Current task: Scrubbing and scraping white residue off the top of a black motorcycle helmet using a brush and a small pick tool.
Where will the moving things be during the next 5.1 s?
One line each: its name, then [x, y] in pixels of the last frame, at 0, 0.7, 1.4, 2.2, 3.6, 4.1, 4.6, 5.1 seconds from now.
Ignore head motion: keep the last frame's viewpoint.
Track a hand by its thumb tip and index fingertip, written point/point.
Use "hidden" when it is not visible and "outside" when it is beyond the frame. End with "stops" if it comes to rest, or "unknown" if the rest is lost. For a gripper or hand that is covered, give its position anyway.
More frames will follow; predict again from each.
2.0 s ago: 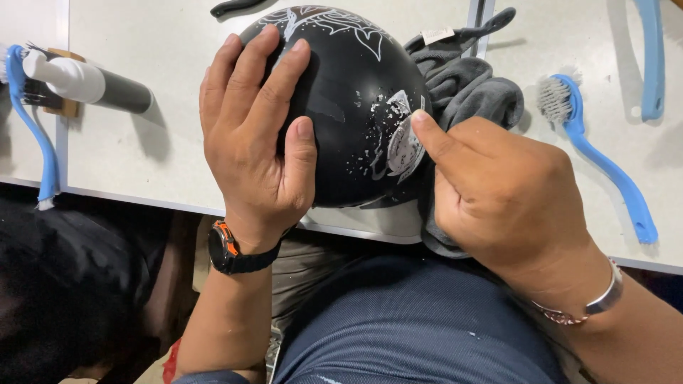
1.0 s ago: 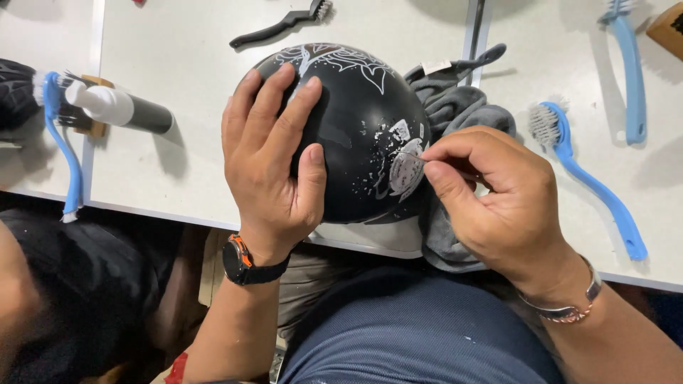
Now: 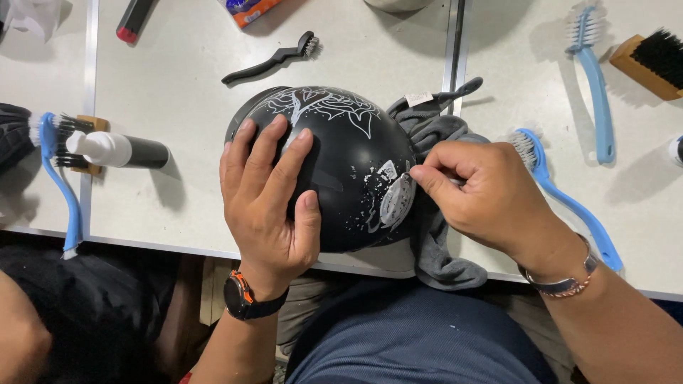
right hand: [414, 170]/[434, 192] [407, 172]/[435, 191] [408, 166]/[449, 197] [442, 192]/[429, 174] [475, 182]/[416, 180] [469, 182]/[415, 180] [464, 183]/[415, 181] [462, 186]/[414, 184]

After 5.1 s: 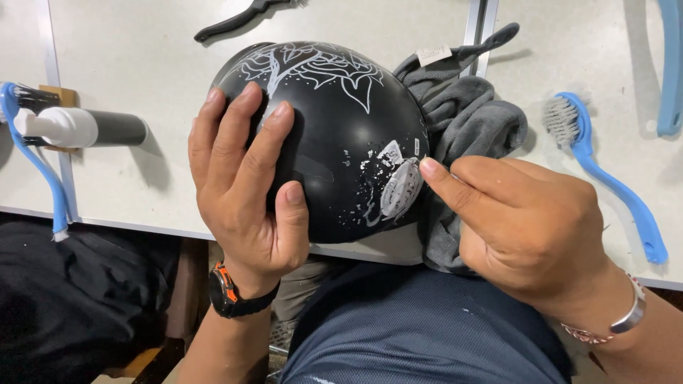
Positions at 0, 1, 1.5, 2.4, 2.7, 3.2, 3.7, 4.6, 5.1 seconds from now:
thin metal hooked pick: [415, 161] [411, 159] [404, 165] [411, 161] [411, 163] [407, 160] [410, 165] [405, 162] [397, 157]
right hand: [482, 171]/[422, 169] [462, 171]/[420, 168] [458, 177]/[410, 171] [457, 171]/[421, 171] [459, 175]/[420, 172] [453, 174]/[417, 170] [457, 175]/[415, 170] [458, 186]/[418, 178] [448, 185]/[407, 167]

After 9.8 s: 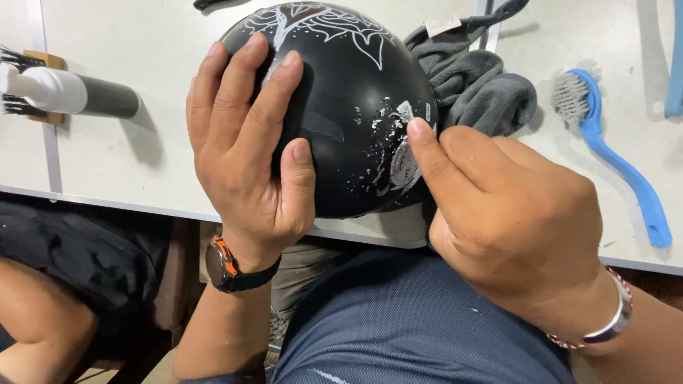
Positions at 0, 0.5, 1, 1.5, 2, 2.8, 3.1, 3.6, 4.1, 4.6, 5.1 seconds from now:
right hand: [459, 142]/[417, 134] [462, 141]/[416, 131] [471, 155]/[424, 143] [470, 155]/[425, 142] [476, 164]/[424, 137] [473, 157]/[422, 130] [469, 150]/[423, 128] [464, 147]/[422, 133] [477, 157]/[427, 138] [466, 151]/[421, 139] [473, 151]/[427, 135]

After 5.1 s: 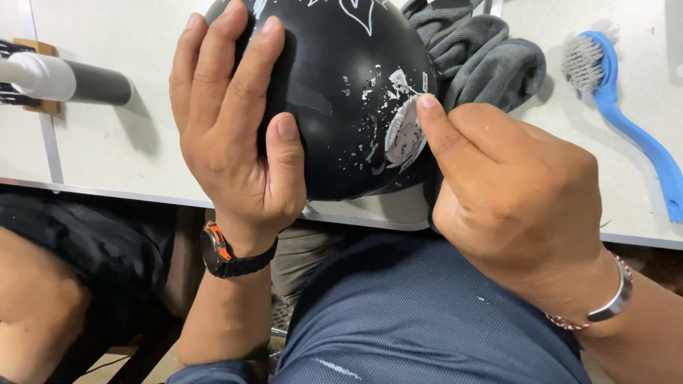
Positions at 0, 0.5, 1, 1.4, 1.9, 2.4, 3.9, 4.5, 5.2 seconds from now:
thin metal hooked pick: [413, 93] [417, 106] [428, 81] [433, 76] [419, 78] [442, 171] [537, 151] [563, 162] [563, 162]
bright blue curved scrub brush with white bristles: [627, 126] [627, 126] [627, 126] [627, 126] [627, 126] [627, 126] [627, 126] [620, 125] [505, 131]
left hand: [279, 117]/[270, 31] [280, 117]/[271, 31] [280, 118]/[273, 32] [282, 118]/[272, 32] [281, 118]/[267, 30] [278, 125]/[269, 43] [279, 102]/[266, 29] [278, 111]/[268, 32] [278, 110]/[264, 32]
right hand: [472, 122]/[423, 107] [472, 128]/[426, 122] [498, 129]/[434, 97] [496, 116]/[441, 92] [476, 113]/[430, 99] [473, 159]/[433, 145] [552, 149]/[538, 129] [595, 113]/[631, 72] [491, 125]/[457, 103]

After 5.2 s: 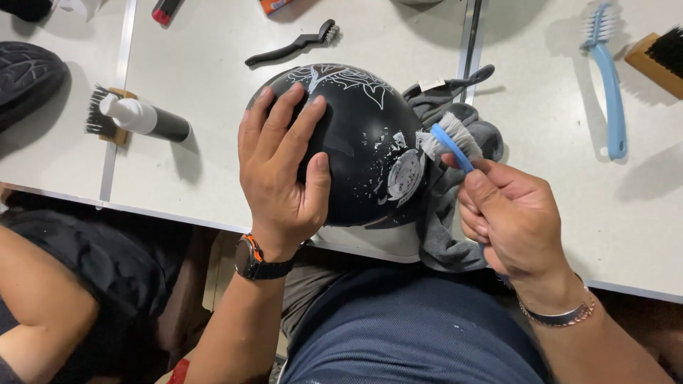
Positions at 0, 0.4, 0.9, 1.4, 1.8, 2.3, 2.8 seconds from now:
bright blue curved scrub brush with white bristles: [477, 183] [455, 195] [457, 192] [470, 175] [456, 205] [442, 226] [446, 212]
right hand: [465, 177]/[442, 161] [427, 182]/[429, 155] [424, 176]/[430, 150] [432, 173]/[437, 153] [430, 185]/[434, 160] [433, 203]/[427, 177] [439, 193]/[429, 169]

